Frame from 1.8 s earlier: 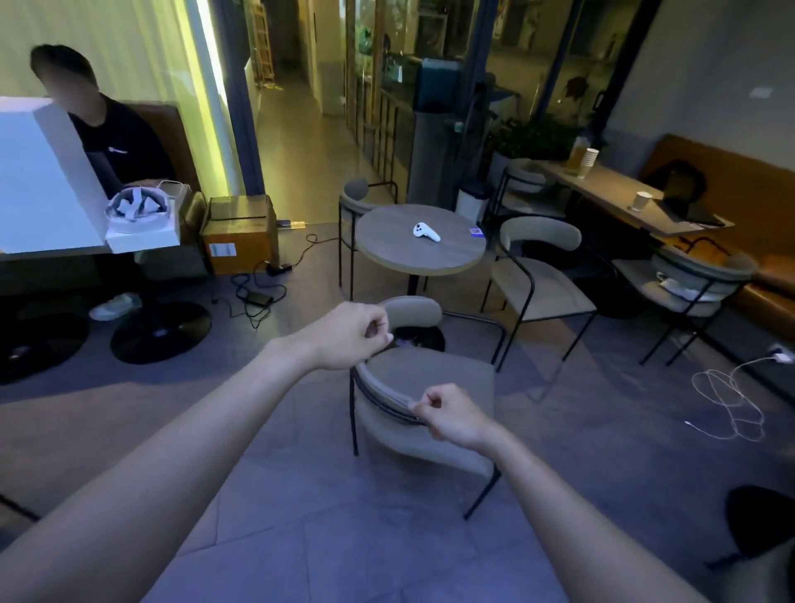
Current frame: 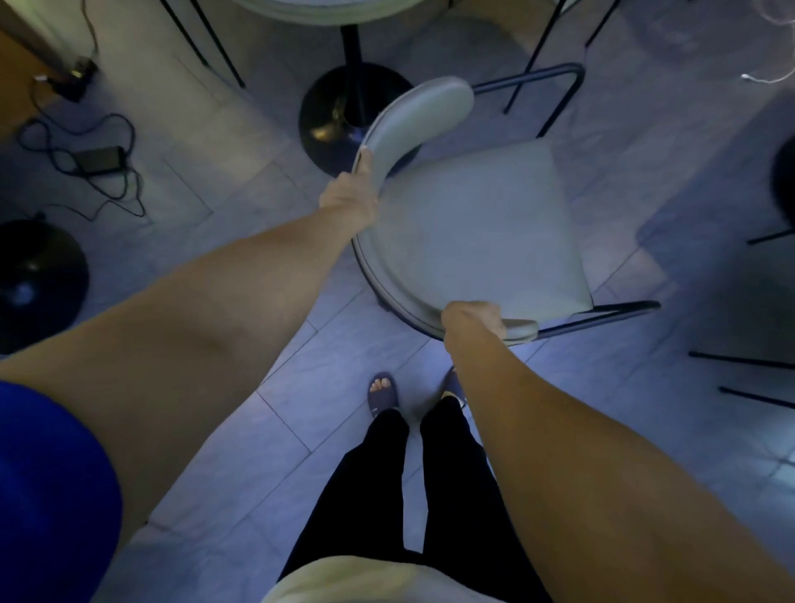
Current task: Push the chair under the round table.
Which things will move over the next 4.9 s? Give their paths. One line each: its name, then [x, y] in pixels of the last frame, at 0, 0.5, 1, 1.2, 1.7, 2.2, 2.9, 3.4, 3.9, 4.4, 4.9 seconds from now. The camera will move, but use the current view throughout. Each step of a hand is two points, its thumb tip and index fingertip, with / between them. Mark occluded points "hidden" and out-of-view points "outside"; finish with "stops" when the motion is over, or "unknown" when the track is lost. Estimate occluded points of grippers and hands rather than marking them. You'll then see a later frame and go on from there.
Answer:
grey padded armchair with black frame: [466, 230] [466, 235] [441, 231] [414, 226] [415, 236] [373, 247] [371, 250] [376, 229] [379, 198] [380, 202] [383, 174]
left hand: [377, 196]/[363, 148] [370, 207]/[375, 185] [346, 255]/[332, 261] [354, 304]/[328, 281] [415, 342]/[388, 328] [420, 362]/[393, 347] [331, 353]/[358, 339] [337, 311]/[369, 302] [352, 272]/[379, 266] [349, 273]/[377, 268] [413, 250]/[411, 248]

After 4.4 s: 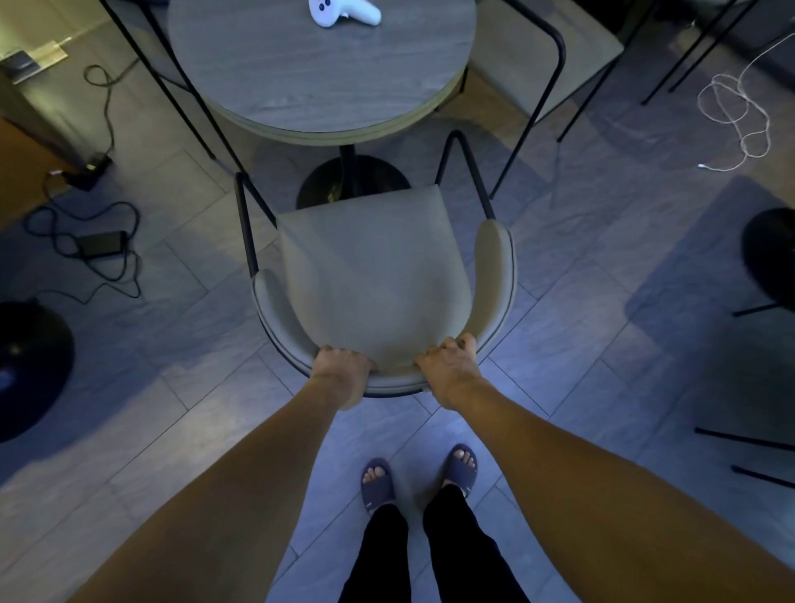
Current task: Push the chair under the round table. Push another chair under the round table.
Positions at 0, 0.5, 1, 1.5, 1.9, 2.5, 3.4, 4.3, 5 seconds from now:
grey padded armchair with black frame: [375, 283] [406, 260] stops
left hand: [345, 378]/[373, 368] [411, 366]/[410, 359] unknown
right hand: [436, 377]/[425, 364] [416, 373]/[418, 360] outside unknown

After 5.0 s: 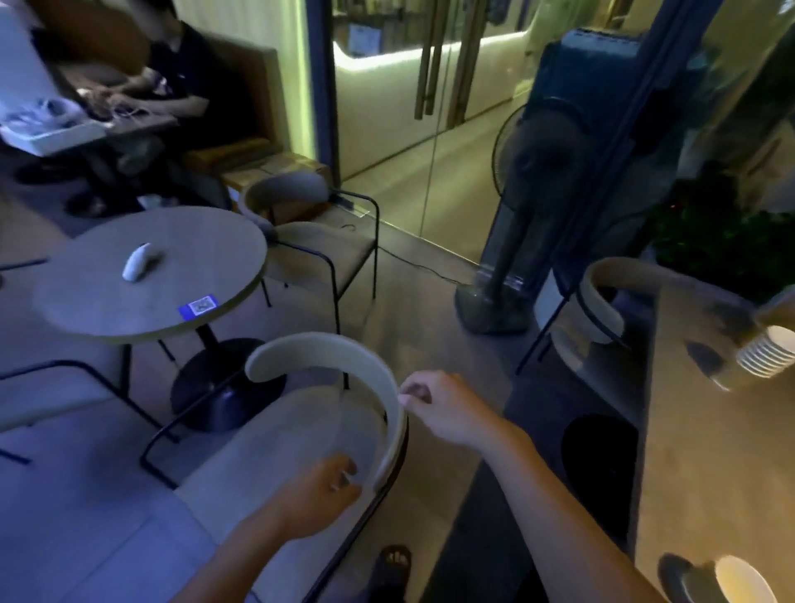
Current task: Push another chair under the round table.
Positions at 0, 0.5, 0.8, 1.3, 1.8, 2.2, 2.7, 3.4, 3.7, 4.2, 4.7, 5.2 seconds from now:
grey padded armchair with black frame: [292, 454] [292, 454] [292, 454] [311, 470] [309, 478] [307, 481] [319, 452] [328, 443] [340, 437] [333, 436] [301, 422] [298, 419]
left hand: [361, 482]/[359, 468] [376, 369]/[364, 367] [356, 366]/[348, 371] [367, 458]/[350, 487] [373, 478]/[370, 527] [374, 481]/[366, 524] [350, 466]/[316, 515] [310, 463]/[262, 480] [300, 456]/[252, 459] [278, 443]/[236, 437] [241, 417]/[198, 407] [223, 407]/[186, 396]
right hand: [398, 394]/[396, 399] [350, 326]/[346, 338] [323, 335]/[326, 342] [308, 355]/[296, 361] [285, 355]/[267, 360] [277, 362]/[256, 368] [320, 327]/[297, 331] [365, 328]/[346, 325] [390, 343]/[373, 332] [387, 336]/[376, 326] [357, 324]/[347, 314] [346, 317]/[338, 308]

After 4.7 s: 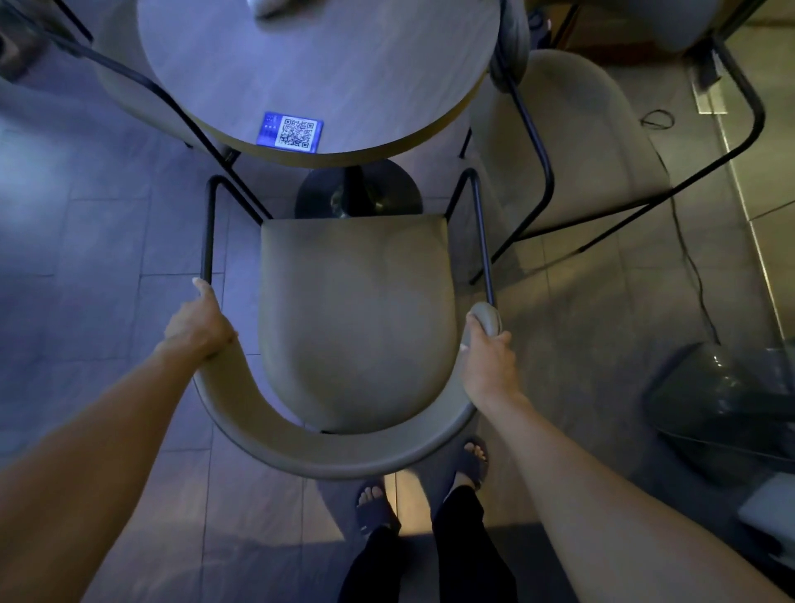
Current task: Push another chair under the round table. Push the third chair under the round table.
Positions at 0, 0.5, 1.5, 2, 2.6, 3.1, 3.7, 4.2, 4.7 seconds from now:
grey padded armchair with black frame: [356, 329] [356, 312] [361, 309] [383, 294] stops
left hand: [227, 330]/[193, 275] [222, 297]/[197, 248] [356, 419]/[335, 424] [422, 425]/[368, 450] unknown
right hand: [469, 344]/[475, 311] [467, 317]/[475, 288] [447, 365]/[457, 341] [446, 382]/[455, 365] [707, 450]/[678, 395] unknown

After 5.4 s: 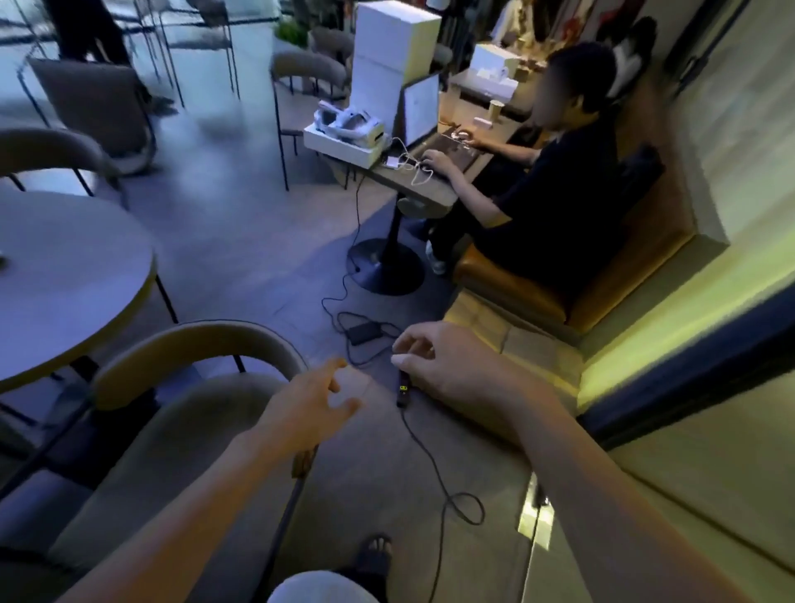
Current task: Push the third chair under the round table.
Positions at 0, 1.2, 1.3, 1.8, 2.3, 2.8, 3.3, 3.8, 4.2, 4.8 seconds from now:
grey padded armchair with black frame: [180, 460] [180, 460] [180, 460] [180, 460] [229, 451] [226, 463] [225, 468] [274, 433] [289, 399] [289, 369]
left hand: [363, 395]/[351, 356] [288, 305]/[242, 323] [283, 306]/[235, 327] [226, 383]/[200, 430] [256, 496]/[265, 553] [276, 526]/[285, 566] [284, 539]/[279, 529] [312, 525]/[305, 513] [279, 495]/[287, 478] [214, 426]/[223, 452]
right hand: [390, 355]/[393, 352] [275, 271]/[273, 279] [268, 270]/[269, 280] [202, 292]/[190, 290] [170, 350]/[146, 338] [166, 357]/[146, 346] [176, 359]/[144, 353] [247, 329]/[233, 320] [282, 302]/[274, 290] [314, 280]/[314, 268]

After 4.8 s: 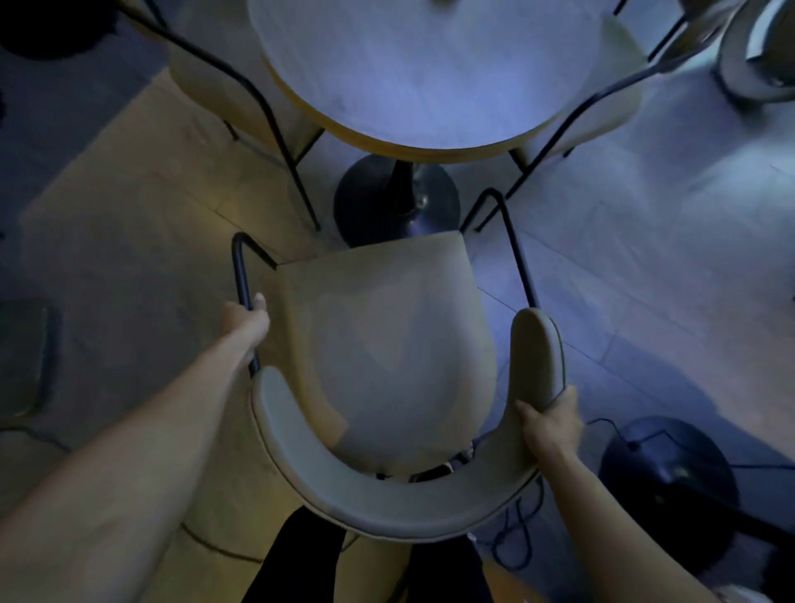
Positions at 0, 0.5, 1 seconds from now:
grey padded armchair with black frame: [391, 367] [437, 349] [446, 310]
left hand: [256, 297]/[240, 313] [323, 316]/[305, 269] [323, 289]/[308, 262]
right hand: [524, 401]/[549, 400] [547, 412]/[578, 418] [555, 345]/[583, 348]

